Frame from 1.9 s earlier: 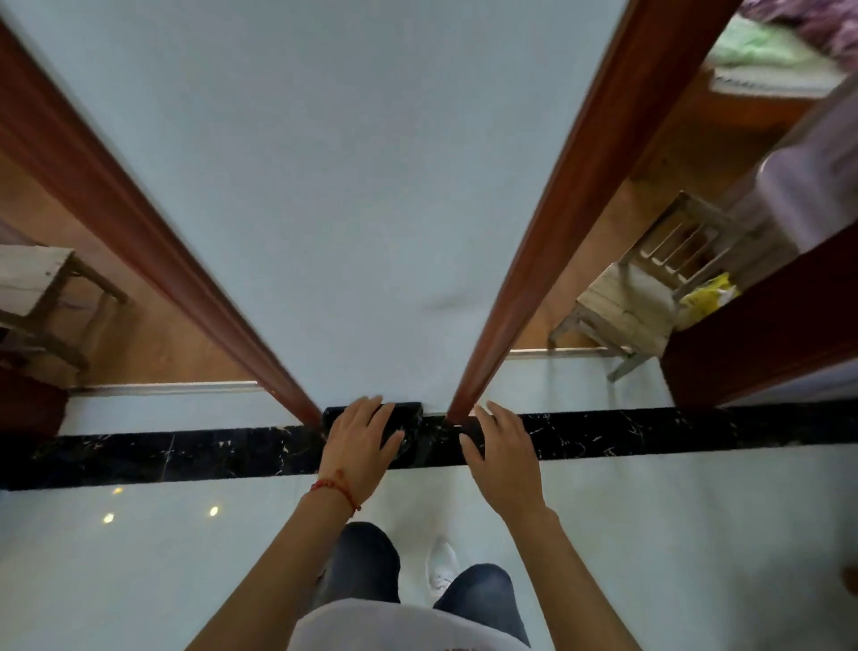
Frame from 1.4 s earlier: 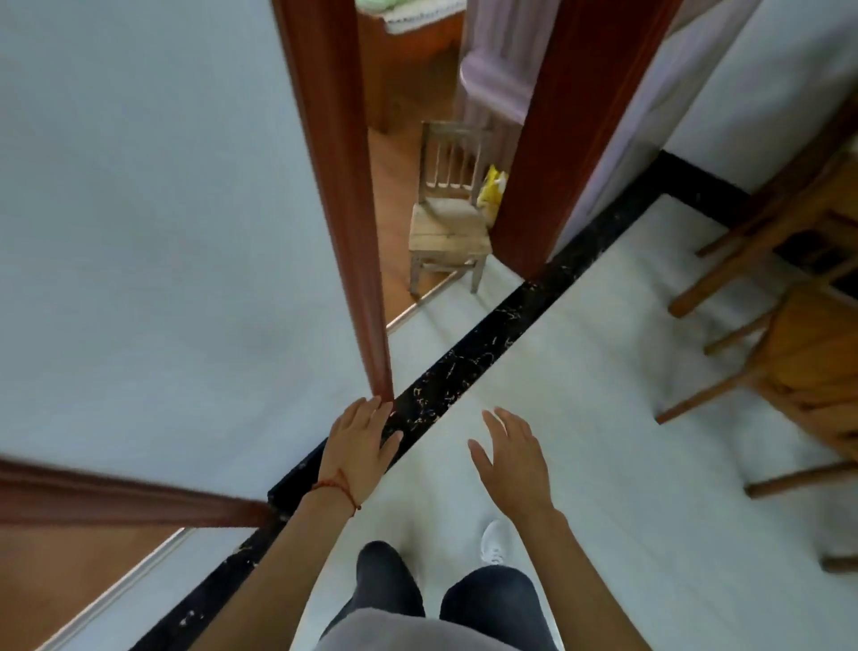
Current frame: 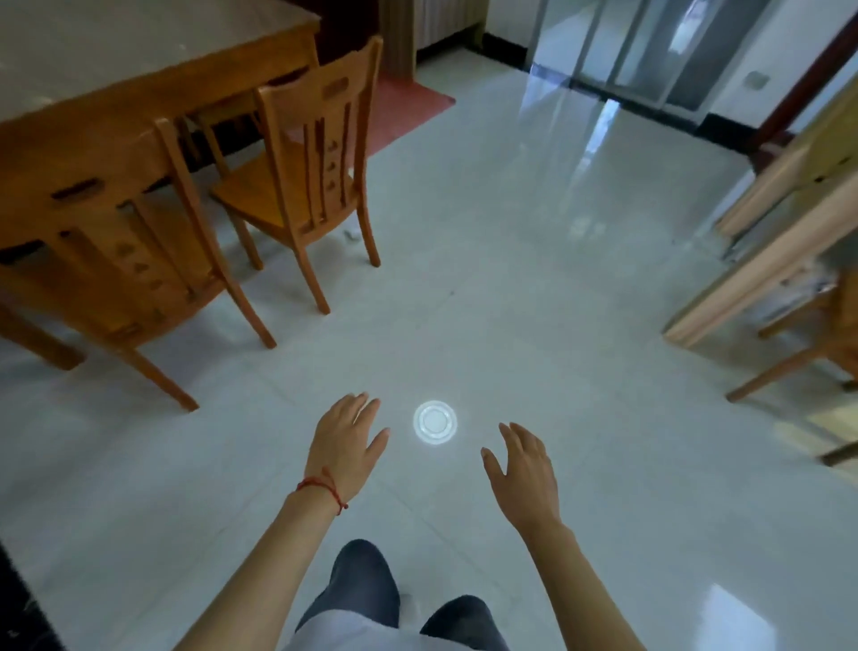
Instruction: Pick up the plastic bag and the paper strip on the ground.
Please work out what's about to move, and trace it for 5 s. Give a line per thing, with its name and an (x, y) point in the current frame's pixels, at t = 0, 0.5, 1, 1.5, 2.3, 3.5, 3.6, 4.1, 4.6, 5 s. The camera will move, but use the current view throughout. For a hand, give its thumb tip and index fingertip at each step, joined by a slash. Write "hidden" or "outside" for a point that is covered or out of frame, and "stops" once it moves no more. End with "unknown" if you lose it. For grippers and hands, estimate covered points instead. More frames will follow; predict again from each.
left hand: (385, 425)/(374, 396) (469, 308)/(464, 288) (507, 229)/(504, 218) (563, 157)/(557, 148) (564, 77)/(557, 73) (487, 50)/(472, 51) (473, 46)/(458, 48) (420, 33)/(407, 35) (389, 26)/(376, 32) (390, 47)/(381, 56)
right hand: (486, 445)/(503, 418) (546, 350)/(565, 341) (582, 255)/(599, 252) (627, 170)/(639, 168) (613, 86)/(620, 86) (512, 40)/(506, 38) (498, 36)/(492, 35) (439, 16)/(433, 16) (386, 12)/(376, 14) (377, 33)/(366, 38)

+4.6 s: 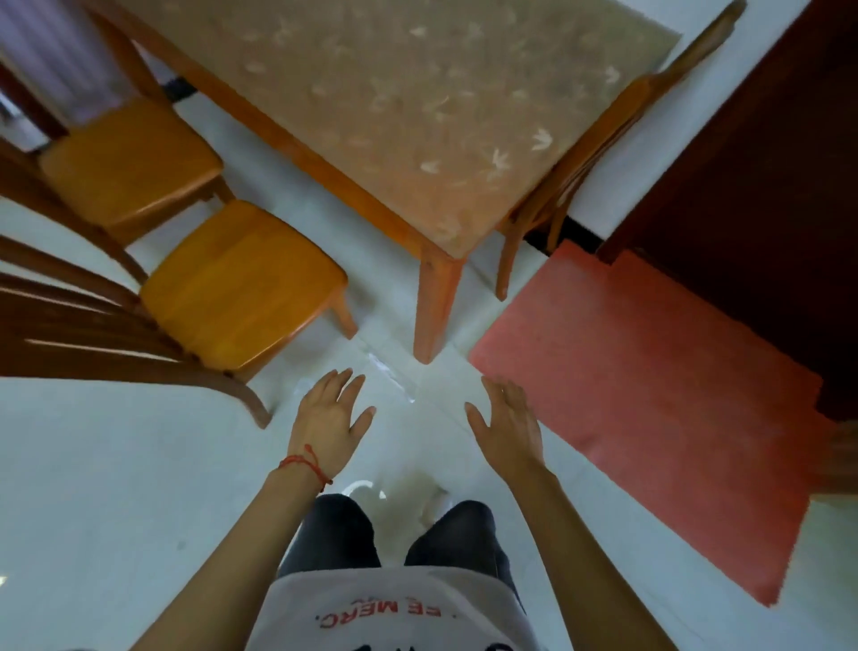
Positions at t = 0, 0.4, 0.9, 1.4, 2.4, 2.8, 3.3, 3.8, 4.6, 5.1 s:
clear crumpled plastic bag: (324, 386) (324, 386) (324, 386) (324, 386) (324, 386) (324, 386) (321, 386) (327, 386) (328, 401) (307, 395)
long white paper strip: (389, 376) (389, 376) (389, 376) (389, 376) (386, 369) (388, 387) (375, 391) (380, 392) (381, 402) (369, 395)
left hand: (371, 406)/(359, 375) (302, 414)/(283, 393) (286, 373)/(275, 386) (331, 387)/(319, 380) (341, 402)/(330, 398) (340, 405)/(330, 401) (332, 388)/(309, 396) (334, 387)/(330, 396) (338, 402)/(334, 413) (318, 395)/(312, 410)
right hand: (470, 399)/(485, 372) (398, 380)/(407, 354) (378, 364)/(385, 344) (377, 365)/(380, 352) (377, 370)/(381, 360) (377, 369)/(379, 370) (368, 378)/(368, 376) (373, 379)/(372, 377) (372, 384)/(371, 383) (358, 374)/(355, 371)

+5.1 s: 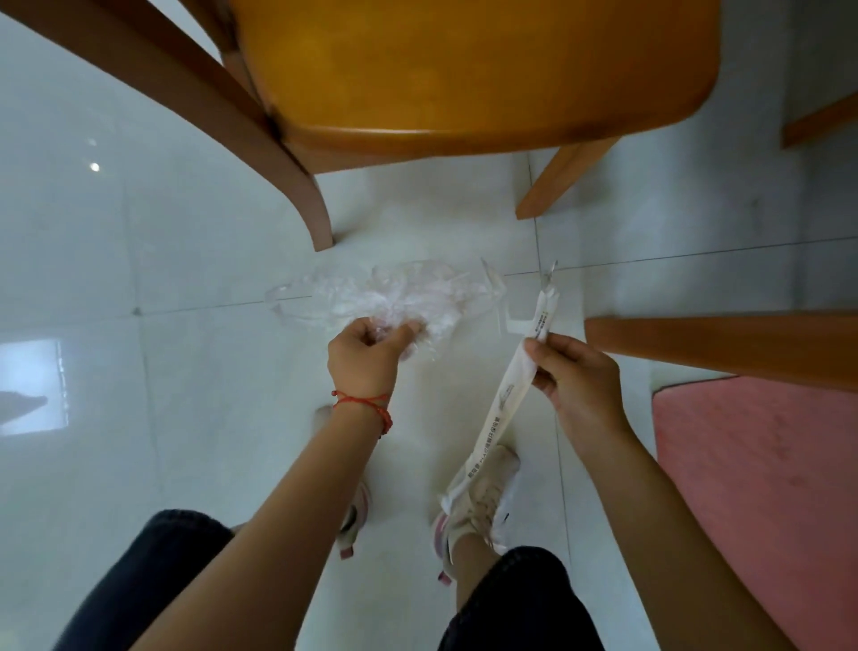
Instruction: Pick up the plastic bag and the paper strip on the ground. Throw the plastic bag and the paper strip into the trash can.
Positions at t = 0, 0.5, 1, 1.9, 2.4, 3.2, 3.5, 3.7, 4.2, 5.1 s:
clear crumpled plastic bag: (399, 298) (192, 328) hidden hidden hidden hidden hidden hidden hidden hidden
long white paper strip: (507, 396) (542, 572) hidden hidden hidden hidden hidden hidden hidden hidden
left hand: (418, 318)/(386, 344) (243, 390)/(110, 496) unknown
right hand: (523, 343)/(526, 336) (590, 399)/(596, 380) unknown

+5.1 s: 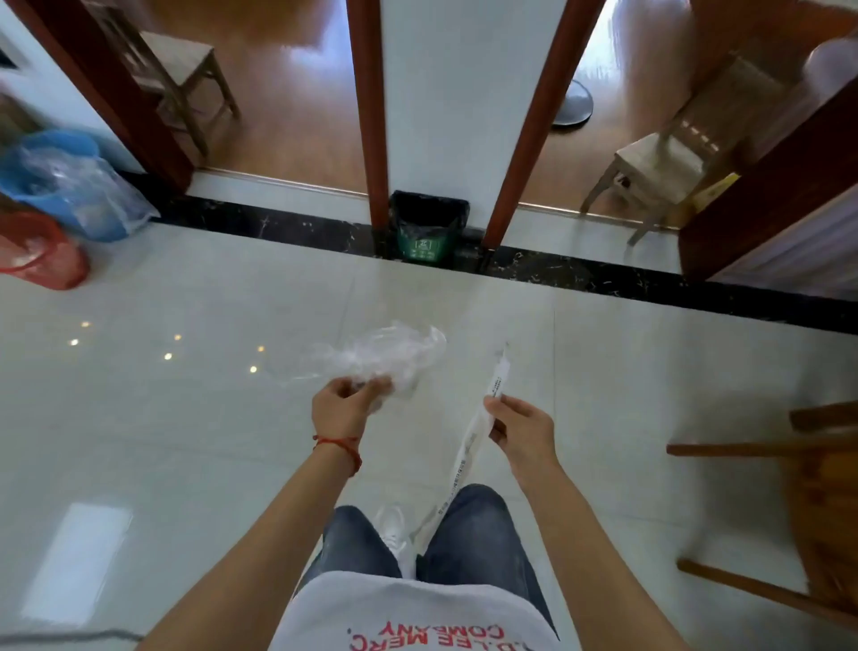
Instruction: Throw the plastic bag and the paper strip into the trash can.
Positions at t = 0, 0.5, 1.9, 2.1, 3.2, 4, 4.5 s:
clear crumpled plastic bag: (378, 357) (404, 223) (414, 194) (417, 189) stops
long white paper strip: (469, 446) (492, 271) (471, 221) (469, 221) (438, 216) (432, 196) (432, 196)
left hand: (390, 379)/(371, 392) (425, 212)/(412, 227) (428, 183)/(420, 186) (430, 177)/(422, 183) (408, 192)/(403, 191) (415, 172)/(408, 171) (433, 125)/(426, 120)
right hand: (481, 402)/(484, 400) (503, 229)/(503, 231) (476, 202)/(475, 201) (475, 202)/(472, 200) (442, 194)/(443, 200) (454, 169)/(460, 172) (477, 124)/(483, 121)

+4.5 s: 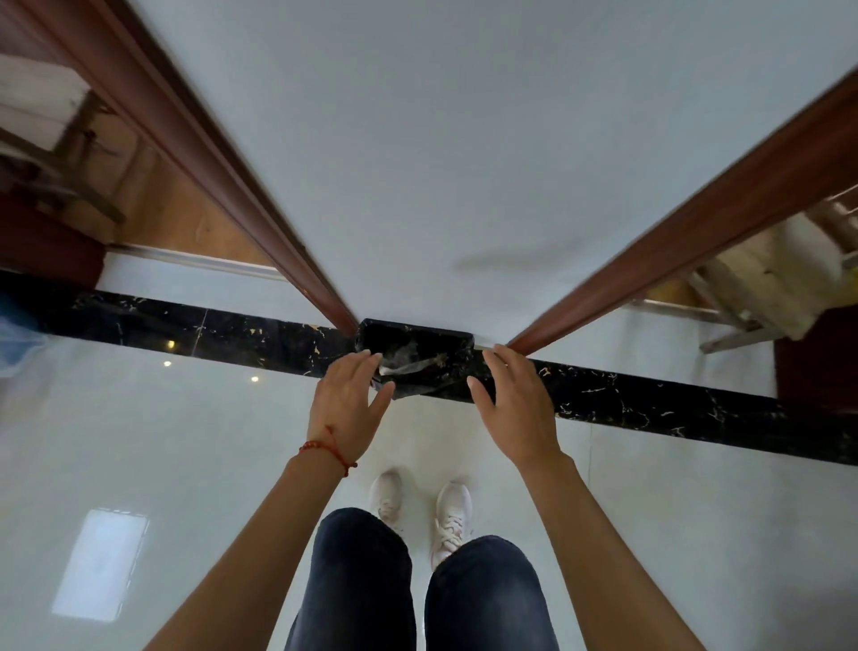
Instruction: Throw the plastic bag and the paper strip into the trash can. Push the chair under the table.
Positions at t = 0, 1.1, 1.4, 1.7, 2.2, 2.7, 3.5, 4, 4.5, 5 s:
left hand: (386, 384)/(375, 357) (497, 403)/(503, 345) (575, 490)/(602, 426) outside outside outside unknown
right hand: (473, 378)/(488, 353) (652, 508)/(697, 479) outside outside unknown

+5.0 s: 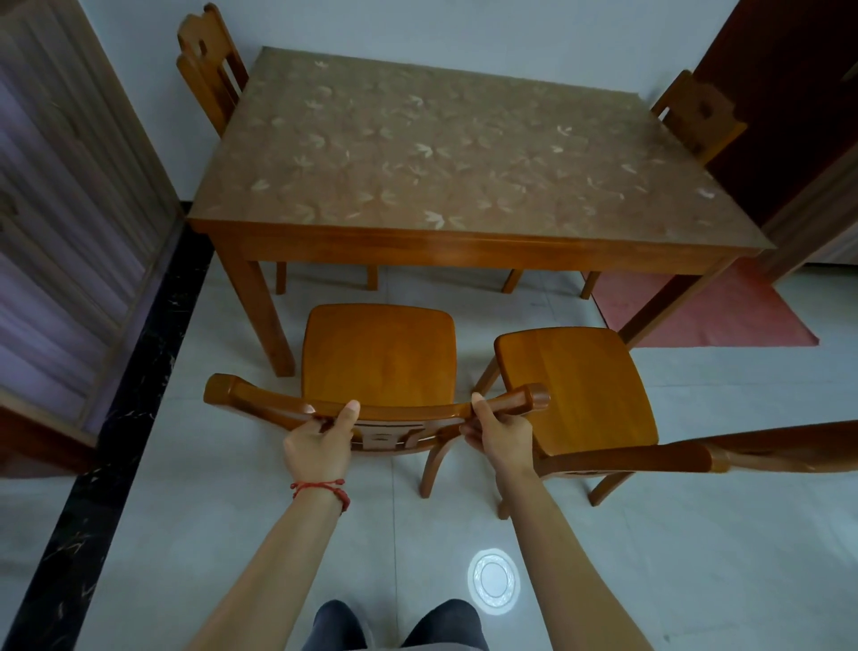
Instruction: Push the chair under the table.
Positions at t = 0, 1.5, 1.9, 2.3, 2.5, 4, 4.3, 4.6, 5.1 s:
orange wooden dining chair: (379, 393) (381, 317) (385, 307) (386, 302) (386, 302) (379, 287) stops
left hand: (354, 397)/(353, 421) (363, 233)/(362, 244) unknown
right hand: (476, 396)/(468, 415) (449, 238)/(443, 253) (452, 219)/(447, 233) (452, 214)/(448, 228) (453, 214)/(448, 228) (568, 482)/(592, 459) outside/(767, 633) outside outside

